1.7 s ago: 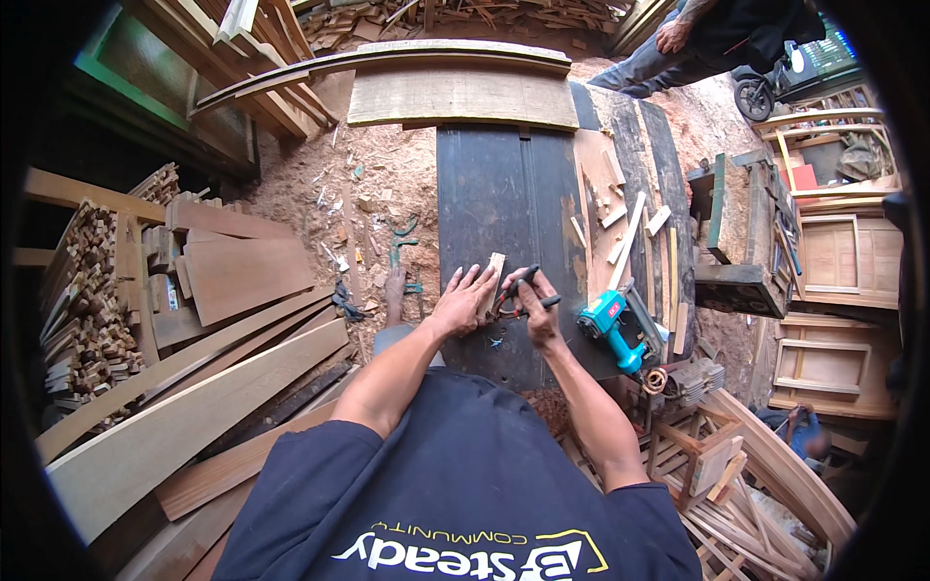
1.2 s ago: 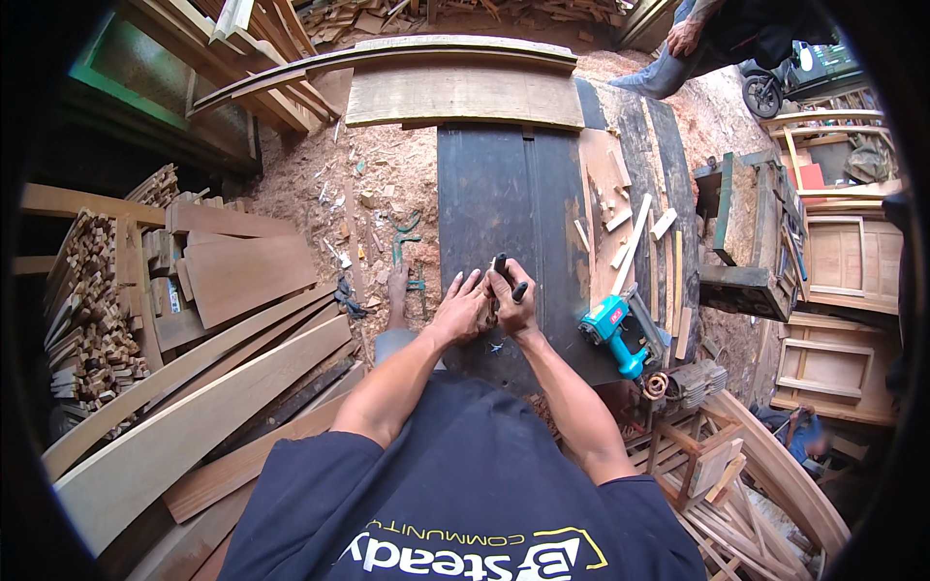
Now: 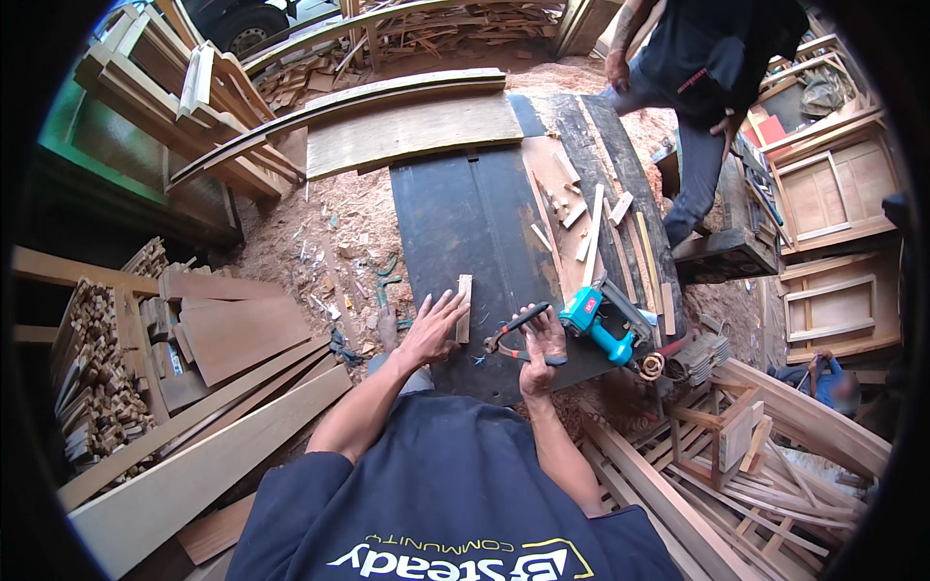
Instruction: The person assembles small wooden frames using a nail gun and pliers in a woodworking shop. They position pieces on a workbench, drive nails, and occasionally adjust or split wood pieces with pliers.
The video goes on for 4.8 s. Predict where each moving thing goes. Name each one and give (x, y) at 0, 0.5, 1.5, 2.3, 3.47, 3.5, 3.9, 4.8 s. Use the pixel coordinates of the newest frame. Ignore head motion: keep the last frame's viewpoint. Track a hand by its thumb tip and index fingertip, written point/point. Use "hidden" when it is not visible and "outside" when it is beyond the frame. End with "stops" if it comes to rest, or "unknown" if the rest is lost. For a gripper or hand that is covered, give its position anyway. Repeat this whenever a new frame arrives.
pliers with black and orange handles: (519, 337) (499, 336) (489, 312) (490, 296) (529, 335) (530, 333) (509, 289) (513, 361)
left hand: (455, 349)/(467, 304) (456, 346)/(468, 306) (458, 340)/(471, 304) (460, 345)/(472, 307) (461, 344)/(466, 312) (459, 337)/(463, 308) (489, 335)/(505, 303) (499, 408)/(522, 404)
right hand: (531, 335)/(547, 305) (510, 330)/(525, 304) (482, 300)/(482, 295) (489, 287)/(495, 258) (536, 342)/(542, 324) (534, 344)/(537, 330) (499, 314)/(501, 305) (503, 448)/(522, 445)

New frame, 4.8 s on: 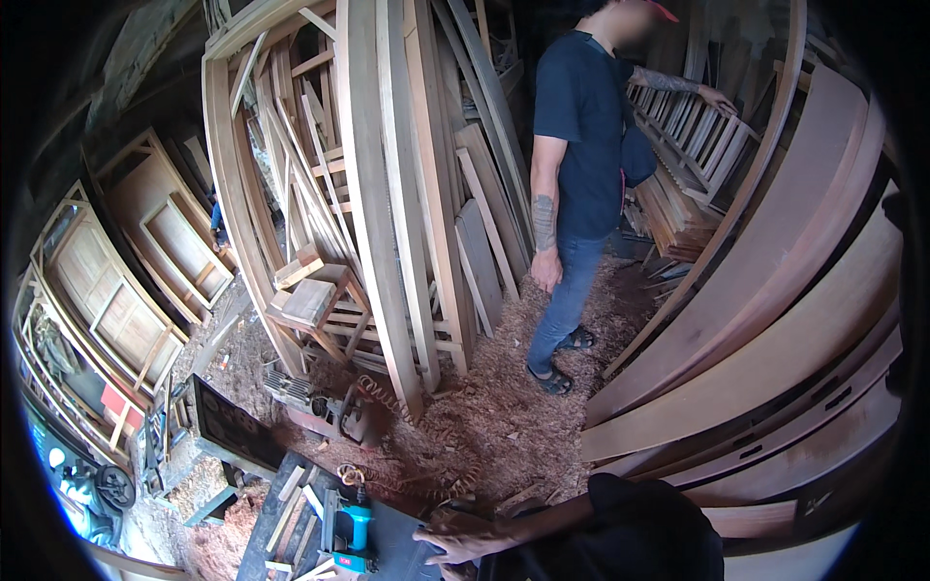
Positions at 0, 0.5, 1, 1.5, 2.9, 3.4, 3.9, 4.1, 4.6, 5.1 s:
pliers with black and orange handles: (427, 575) (443, 550) outside outside outside outside outside outside outside outside
left hand: (464, 540)/(446, 529) (459, 560)/(442, 555) (458, 579)/outside outside outside outside stops
right hand: (469, 554)/(456, 544) (437, 544)/(409, 510) outside outside outside outside outside outside outside outside

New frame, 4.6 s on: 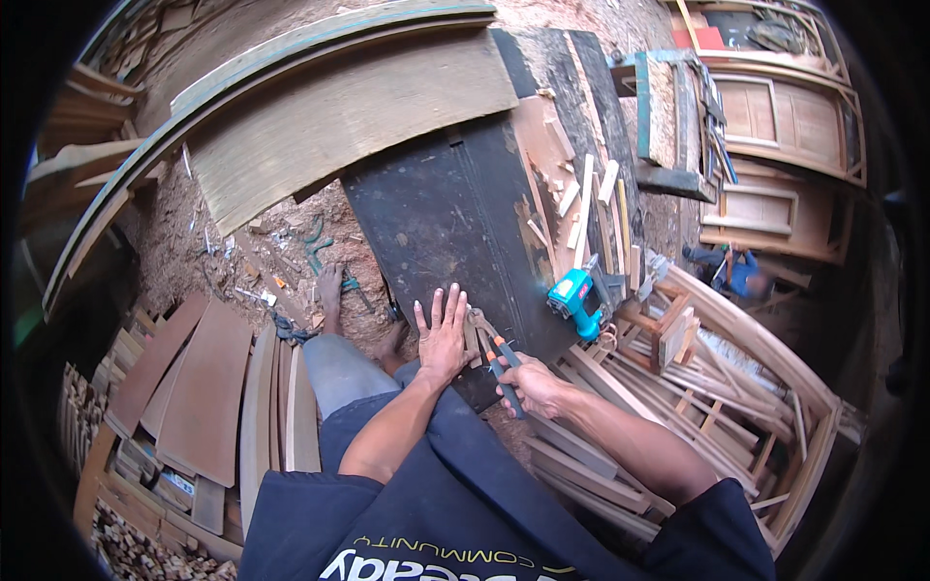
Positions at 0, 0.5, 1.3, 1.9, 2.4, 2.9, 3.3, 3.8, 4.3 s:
pliers with black and orange handles: (496, 357) (483, 358) (477, 361) (480, 352) hidden hidden hidden hidden hidden
left hand: (476, 354)/(462, 293) (474, 349)/(459, 294) (472, 334)/(461, 293) (476, 350)/(460, 293) (563, 376)/(599, 345) (574, 401)/(604, 384) (572, 398)/(599, 383) (575, 401)/(598, 388) (563, 372)/(581, 354)
right hand: (499, 379)/(499, 362) (486, 397)/(484, 374) (472, 401)/(481, 366) (483, 386)/(480, 367) (563, 443)/(574, 431) (564, 474)/(571, 469) (574, 466)/(580, 463) (574, 475)/(578, 472) (578, 461)/(581, 458)

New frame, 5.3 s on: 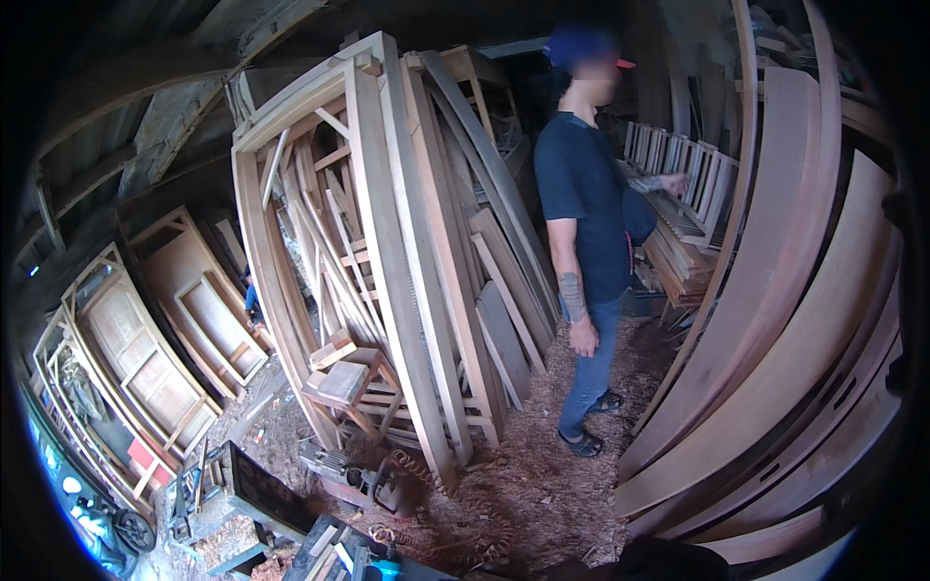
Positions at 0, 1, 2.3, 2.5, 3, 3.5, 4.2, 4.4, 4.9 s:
right hand: (441, 545)/(436, 541) outside outside outside outside outside outside outside outside

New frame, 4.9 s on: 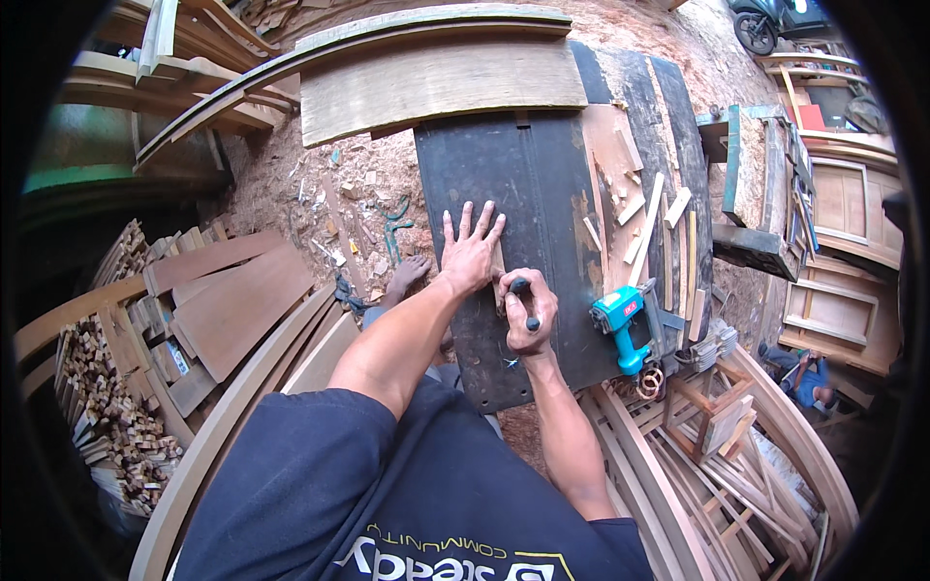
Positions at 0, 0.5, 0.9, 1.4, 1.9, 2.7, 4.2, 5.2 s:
pliers with black and orange handles: (516, 304) (513, 254) (581, 328) (554, 397) (569, 342) (577, 342) stops
short pale wooden block: (498, 279) (500, 282) (497, 283) (491, 267) (482, 262) (546, 367) (510, 370) (586, 306)
left hand: (500, 268)/(500, 216) (499, 275)/(501, 223) (502, 279)/(501, 217) (486, 315)/(508, 305) (473, 309)/(486, 307) (519, 367)/(528, 348) (525, 352)/(516, 349) (588, 305)/(593, 291)
right hand: (507, 291)/(506, 280) (512, 207)/(504, 207) (616, 323)/(626, 290) (584, 417)/(607, 408) (593, 390)/(589, 374) (572, 382)/(574, 364) (558, 353)/(539, 347) (558, 365)/(556, 359)

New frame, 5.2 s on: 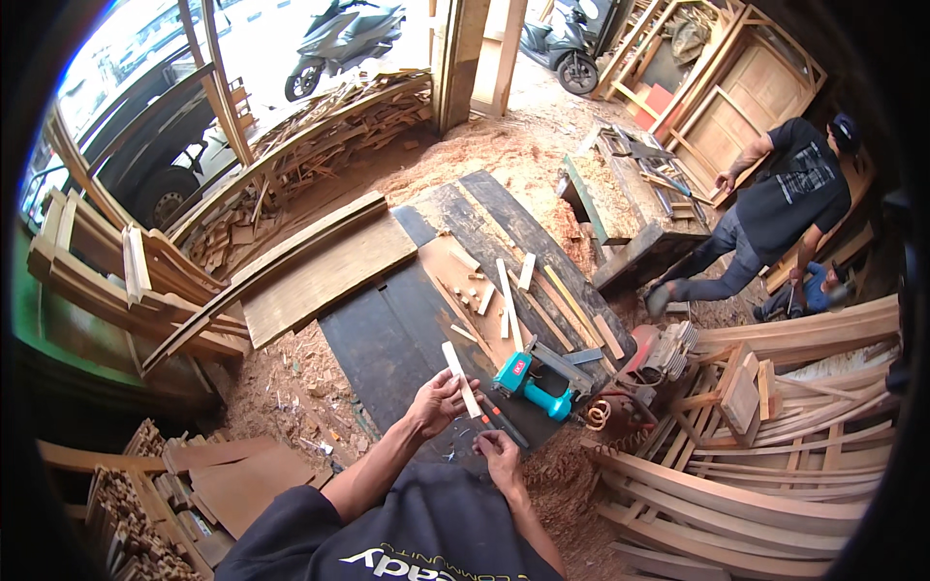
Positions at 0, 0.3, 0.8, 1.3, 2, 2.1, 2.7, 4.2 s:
short pale wooden block: (461, 379) (464, 398) (452, 416) (361, 419) (394, 448) (415, 453) (391, 430) (425, 397)
left hand: (457, 377)/(463, 367) (463, 388)/(462, 389) (447, 395)/(446, 390) (372, 397)/(365, 399) (408, 435)/(406, 432) (432, 442)/(430, 439) (401, 410)/(401, 409) (432, 377)/(433, 377)
right hand: (482, 438)/(483, 436) (482, 421)/(476, 416) (458, 440)/(459, 430) (462, 477)/(462, 473) (475, 437)/(478, 428) (460, 429)/(460, 419) (449, 423)/(447, 410) (537, 382)/(539, 373)

